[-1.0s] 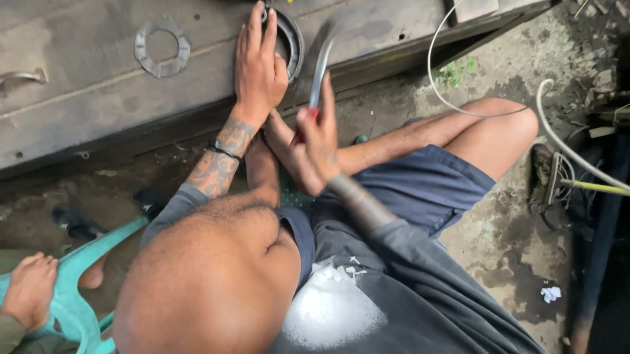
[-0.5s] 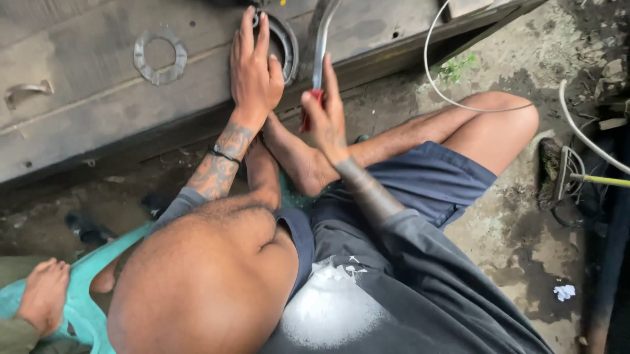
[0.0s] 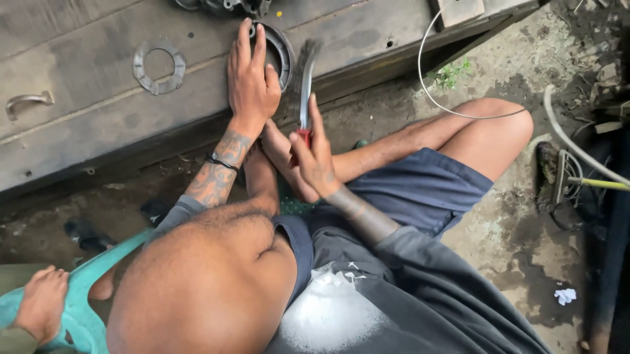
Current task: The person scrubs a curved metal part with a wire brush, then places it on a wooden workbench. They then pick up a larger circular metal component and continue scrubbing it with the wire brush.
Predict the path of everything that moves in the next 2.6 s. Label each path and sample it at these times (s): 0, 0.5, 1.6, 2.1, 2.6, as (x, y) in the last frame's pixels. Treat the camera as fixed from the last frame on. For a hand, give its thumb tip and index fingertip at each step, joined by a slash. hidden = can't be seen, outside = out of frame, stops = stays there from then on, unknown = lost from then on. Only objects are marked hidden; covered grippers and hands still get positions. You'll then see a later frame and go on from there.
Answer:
wire brush with red handle: (305, 96) (311, 85) (317, 83) (316, 84) (305, 112)
left hand: (268, 68)/(261, 26) (272, 68)/(264, 27) (275, 64)/(269, 20) stops
right hand: (295, 139)/(316, 99) (298, 121)/(319, 84) (305, 119)/(326, 79) (306, 123)/(325, 79) (298, 154)/(315, 112)

